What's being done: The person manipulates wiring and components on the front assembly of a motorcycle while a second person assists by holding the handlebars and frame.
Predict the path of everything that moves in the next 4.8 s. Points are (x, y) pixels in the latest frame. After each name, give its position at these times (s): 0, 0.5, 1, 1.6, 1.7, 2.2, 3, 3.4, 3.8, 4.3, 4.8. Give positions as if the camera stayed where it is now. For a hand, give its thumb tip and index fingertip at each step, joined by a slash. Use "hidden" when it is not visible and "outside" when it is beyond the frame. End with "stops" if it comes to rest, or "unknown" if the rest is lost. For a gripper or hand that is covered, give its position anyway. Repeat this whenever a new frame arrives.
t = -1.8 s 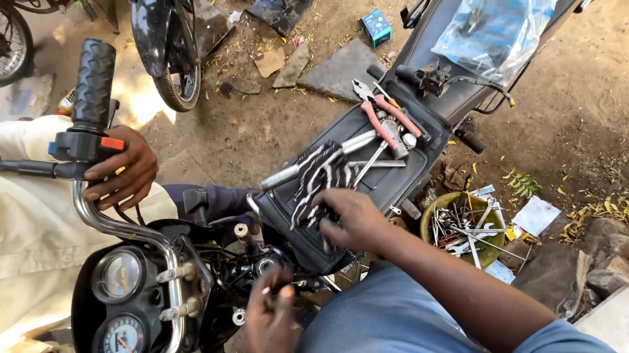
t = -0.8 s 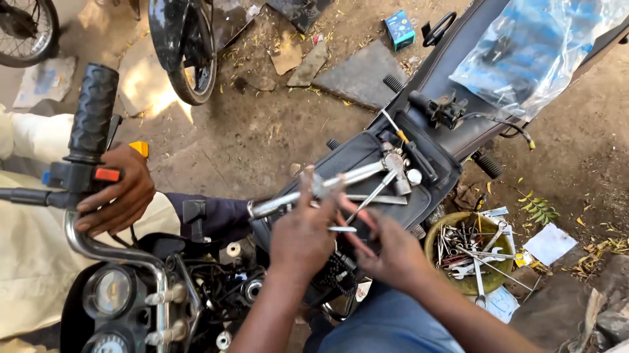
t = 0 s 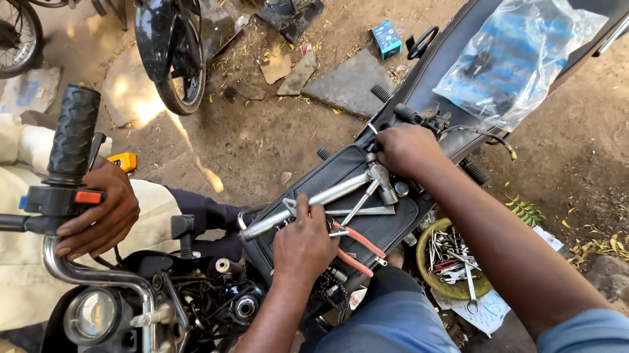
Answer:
black cloth with white stripes: hidden hidden hidden hidden hidden (306, 310) (306, 331) (306, 264) (311, 240) (317, 207) (318, 171)
pliers with pink-red handles: (339, 235) (335, 233) (342, 232) (342, 232) (342, 232) (328, 218) (353, 179) (354, 147) stops
L-shaped metal Allen key: (338, 234) (335, 237) (326, 241) (315, 259) (317, 259) (252, 340) (236, 316) (229, 304) (244, 311) (261, 319) (274, 325)
left hand: (337, 236)/(314, 213) (332, 235)/(308, 217) (329, 244)/(299, 221) (317, 262)/(298, 227) (314, 261)/(297, 224) (259, 321)/(257, 301) (257, 344)/(256, 328) (240, 292)/(243, 278) (340, 195)/(308, 176) (250, 275)/(249, 260) (242, 304)/(244, 297)
right hand: (380, 157)/(381, 151) (391, 160)/(387, 152) (404, 152)/(403, 143) (399, 160)/(395, 150) (386, 166)/(382, 154) (357, 227)/(350, 191) (348, 207)/(337, 186) (345, 268)/(335, 257) (370, 265)/(356, 253) (337, 239)/(330, 223) (232, 229)/(234, 226)

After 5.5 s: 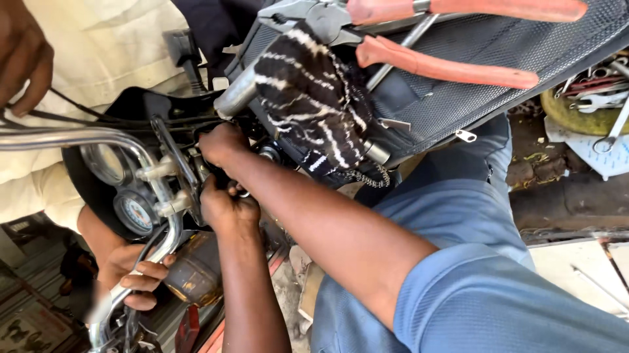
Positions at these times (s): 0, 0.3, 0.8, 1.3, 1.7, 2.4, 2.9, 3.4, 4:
left hand: (211, 174)/(218, 170) (206, 174)/(220, 165) (205, 169)/(217, 159) (205, 170)/(216, 159) (208, 168)/(218, 156) (210, 174)/(219, 160) (212, 174)/(220, 159) (211, 172)/(219, 156) (204, 170)/(212, 151)
right hand: (204, 138)/(215, 141) (206, 144)/(214, 143) (195, 137)/(201, 136) (185, 138)/(199, 139) (191, 143)/(196, 142) (195, 136)/(195, 132) (199, 145)/(209, 144) (194, 149)/(202, 152) (194, 160)/(200, 167)

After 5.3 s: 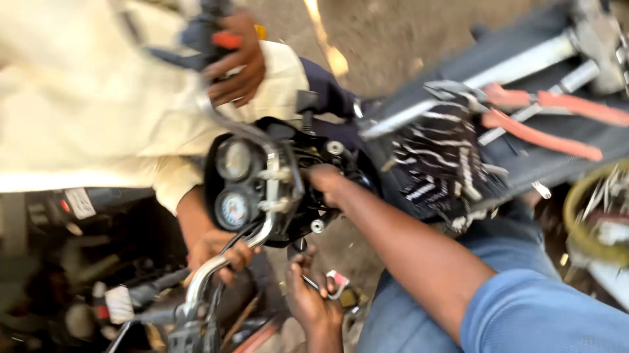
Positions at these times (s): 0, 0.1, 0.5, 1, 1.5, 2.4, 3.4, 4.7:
L-shaped metal Allen key: (320, 289) (326, 305) (334, 233) hidden hidden hidden hidden hidden
left hand: (292, 264)/(302, 258) (298, 272)/(308, 264) (300, 210)/(298, 204) (312, 196)/(306, 193) (295, 199)/(296, 193) (298, 195)/(299, 188) (297, 193)/(302, 185) (294, 200)/(300, 190)
right hand: (297, 173)/(297, 181) (298, 177)/(294, 184) (296, 179)/(293, 185) (286, 174)/(285, 179) (291, 175)/(292, 183) (289, 177)/(290, 183) (292, 167)/(292, 175) (293, 172)/(292, 177)

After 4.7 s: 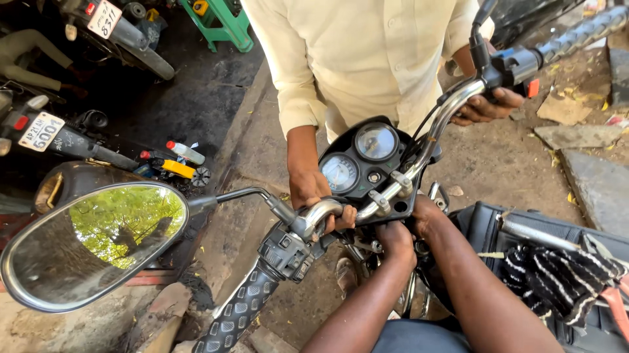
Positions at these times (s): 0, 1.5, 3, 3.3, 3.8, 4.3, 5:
L-shaped metal Allen key: hidden hidden (398, 232) (401, 224) (389, 223) (396, 228) (405, 237)
left hand: (389, 211)/(389, 207) (387, 221)/(388, 217) (390, 197)/(401, 197) (397, 187)/(407, 188) (386, 182)/(396, 191) (407, 173)/(419, 179) (394, 205)/(399, 205)
right hand: (396, 190)/(389, 192) (397, 195)/(388, 197) (410, 179)/(401, 189) (410, 168)/(400, 177) (409, 173)/(399, 173) (399, 155)/(393, 161) (397, 182)/(389, 186)

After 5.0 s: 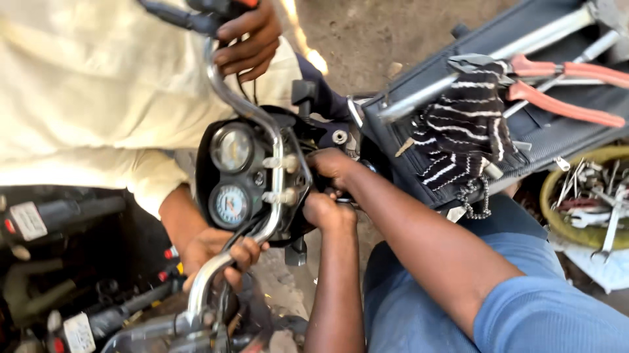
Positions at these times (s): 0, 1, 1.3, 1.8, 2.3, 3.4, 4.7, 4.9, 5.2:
left hand: (313, 187)/(316, 183) (312, 190)/(316, 178) (313, 191)/(318, 181) (316, 190)/(323, 185) (317, 177)/(316, 171) (306, 180)/(307, 178) (304, 179)/(309, 174) (312, 179)/(315, 173) (317, 179)/(315, 170)
right hand: (300, 165)/(299, 172) (306, 166)/(300, 173) (310, 167)/(303, 175) (308, 172)/(301, 175) (305, 156)/(301, 165) (310, 163)/(309, 169) (312, 163)/(310, 155) (312, 164)/(311, 157) (312, 165)/(305, 153)

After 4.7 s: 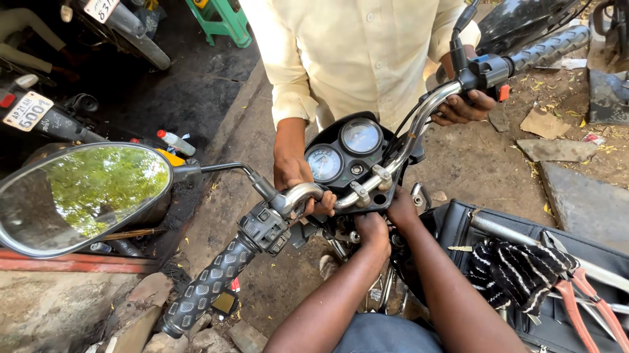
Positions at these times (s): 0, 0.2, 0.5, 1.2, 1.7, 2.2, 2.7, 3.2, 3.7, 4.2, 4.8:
L-shaped metal Allen key: hidden hidden hidden hidden hidden hidden hidden hidden hidden (412, 198) (400, 193)
left hand: (367, 198)/(364, 199) (370, 204)/(369, 203) (371, 207)/(371, 200) (364, 208)/(373, 209) (367, 215)/(372, 212) (367, 218)/(371, 213) (368, 220)/(372, 213) (365, 214)/(369, 212) (356, 201)/(366, 199) (358, 209)/(362, 207) (381, 220)/(374, 212)
right hand: (377, 195)/(378, 189) (378, 196)/(378, 190) (377, 196)/(379, 184) (376, 192)/(378, 186) (373, 194)/(372, 187) (375, 194)/(373, 188) (372, 192)/(372, 183) (383, 204)/(386, 194) (381, 237)/(383, 219) (418, 213)/(415, 202) (382, 207)/(384, 204)

